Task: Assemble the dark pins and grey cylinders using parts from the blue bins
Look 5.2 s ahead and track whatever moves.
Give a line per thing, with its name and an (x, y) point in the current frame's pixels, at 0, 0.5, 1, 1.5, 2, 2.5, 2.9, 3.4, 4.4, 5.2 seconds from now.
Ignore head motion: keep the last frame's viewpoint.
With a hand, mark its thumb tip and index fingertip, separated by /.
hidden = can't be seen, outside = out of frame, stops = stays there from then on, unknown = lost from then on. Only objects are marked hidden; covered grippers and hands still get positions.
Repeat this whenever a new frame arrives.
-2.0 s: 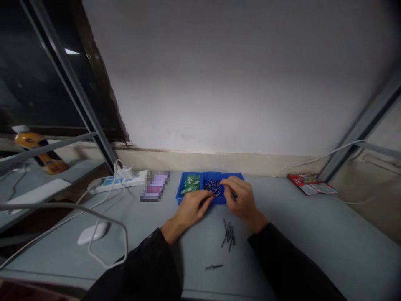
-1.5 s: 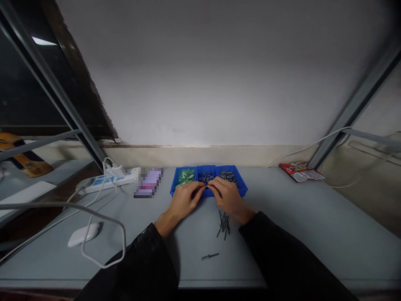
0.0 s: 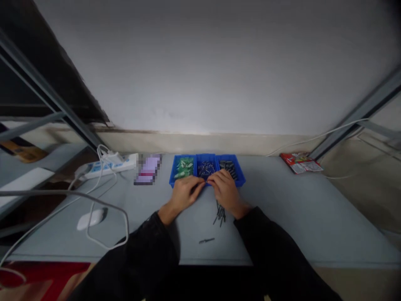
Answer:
left hand: (204, 183)/(206, 181) (207, 182)/(206, 174) (200, 182)/(206, 179) (200, 186)/(204, 183) (206, 186)/(206, 185) (206, 184)/(208, 183) (205, 184)/(206, 183) (204, 183)/(206, 182) (204, 184)/(206, 183) (216, 203)/(218, 199)
right hand: (210, 179)/(207, 183) (214, 174)/(213, 177) (220, 172)/(217, 174) (216, 177)/(214, 180) (215, 176)/(212, 179) (211, 181)/(208, 182) (210, 183)/(205, 182) (210, 181)/(205, 181) (210, 180)/(209, 183) (222, 169)/(219, 166)

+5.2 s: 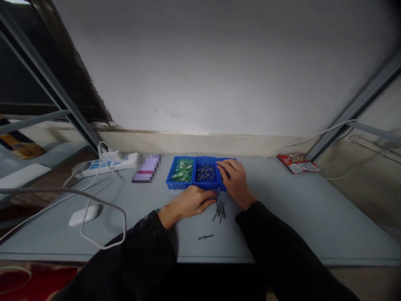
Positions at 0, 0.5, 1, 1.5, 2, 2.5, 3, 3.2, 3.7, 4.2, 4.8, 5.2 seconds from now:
left hand: (214, 201)/(217, 198) (211, 201)/(212, 203) (212, 196)/(211, 194) (218, 200)/(220, 201) (223, 212)/(226, 214) (224, 217)/(224, 218) (227, 225)/(228, 224) (225, 214)/(224, 213) (222, 204)/(221, 205) (210, 182)/(210, 182) (207, 183)/(208, 181) (204, 183)/(205, 183)
right hand: (221, 166)/(217, 164) (221, 166)/(218, 167) (223, 168)/(218, 168) (225, 167)/(220, 167) (224, 167)/(220, 167) (224, 167)/(220, 167) (224, 167)/(220, 167) (224, 166)/(220, 167) (224, 167)/(220, 167) (214, 176)/(214, 181) (209, 180)/(209, 184) (205, 185)/(206, 183)

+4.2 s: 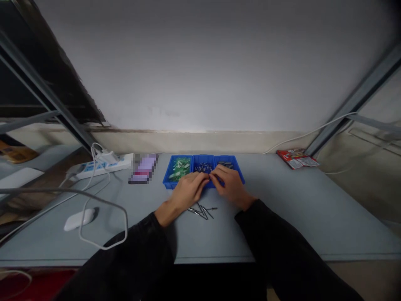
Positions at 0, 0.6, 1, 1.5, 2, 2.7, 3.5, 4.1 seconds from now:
dark pin with grey cylinder: (209, 176) (206, 179) (202, 181) stops
right hand: (212, 176)/(211, 181) (206, 180)/(207, 184) (202, 185)/(203, 183) (206, 182)/(203, 183) stops

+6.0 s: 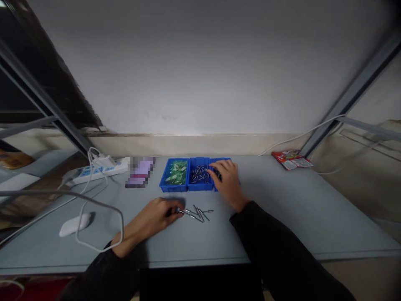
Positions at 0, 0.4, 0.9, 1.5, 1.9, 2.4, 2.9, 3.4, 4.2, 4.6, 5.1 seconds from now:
dark pin with grey cylinder: (181, 211) (180, 207) (200, 174) (199, 180) stops
left hand: (181, 213)/(184, 212) (177, 207)/(178, 211) (196, 174)/(196, 177) (199, 183)/(200, 180) (197, 188)/(199, 187) (197, 183)/(199, 182) (196, 181)/(197, 181) (195, 182)/(197, 184) (196, 185)/(197, 187) stops
right hand: (208, 170)/(208, 167) (207, 172)/(207, 171) (205, 177)/(204, 178) (202, 180)/(205, 186) (197, 186)/(201, 187) (200, 182)/(200, 185) (201, 181)/(199, 183) (200, 182)/(197, 183) (200, 182)/(199, 186) stops

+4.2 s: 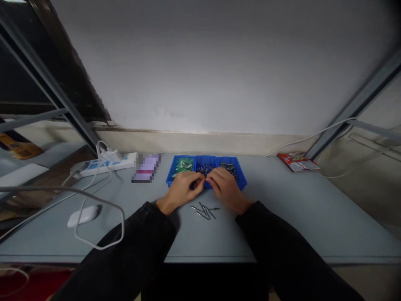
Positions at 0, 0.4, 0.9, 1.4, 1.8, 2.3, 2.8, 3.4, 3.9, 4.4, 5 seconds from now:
left hand: (203, 181)/(204, 184) (203, 181)/(204, 184) (203, 181)/(205, 184) (203, 182)/(205, 183) (203, 181)/(205, 183) (203, 181)/(204, 183) (202, 181)/(204, 183) (202, 180)/(204, 183) (203, 179)/(203, 181) (210, 198)/(212, 200) (215, 208)/(214, 209)
right hand: (208, 179)/(206, 183) (208, 180)/(205, 180) (208, 179)/(206, 183) (208, 178)/(206, 182) (208, 178)/(206, 181) (209, 178)/(207, 181) (210, 177)/(208, 180) (210, 177)/(209, 180) (215, 172)/(214, 177) (220, 167)/(219, 164) (218, 168)/(217, 168)

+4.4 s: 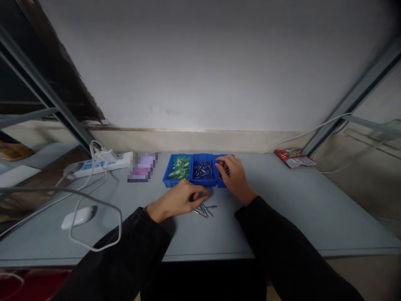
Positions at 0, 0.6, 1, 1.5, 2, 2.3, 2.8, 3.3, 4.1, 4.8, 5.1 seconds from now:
dark pin with grey cylinder: (212, 207) (211, 206) (210, 189) (204, 178) (203, 176) (202, 178) (202, 180) (202, 179) (202, 178) hidden hidden
left hand: (207, 196)/(209, 198) (212, 206)/(212, 207) (209, 191)/(210, 189) (202, 181)/(202, 178) (201, 181)/(202, 180) (200, 182)/(201, 184) (200, 184)/(200, 188) (200, 183)/(200, 186) (200, 183)/(200, 186) (200, 181)/(200, 183) (198, 181)/(199, 183)
right hand: (217, 164)/(216, 162) (215, 166)/(214, 166) (214, 169)/(215, 175) (206, 179)/(206, 185) (207, 178)/(203, 178) (205, 180)/(202, 182) (204, 181)/(202, 184) (205, 180)/(201, 184) (205, 179)/(202, 182) (207, 175)/(206, 180) (213, 167)/(212, 170)

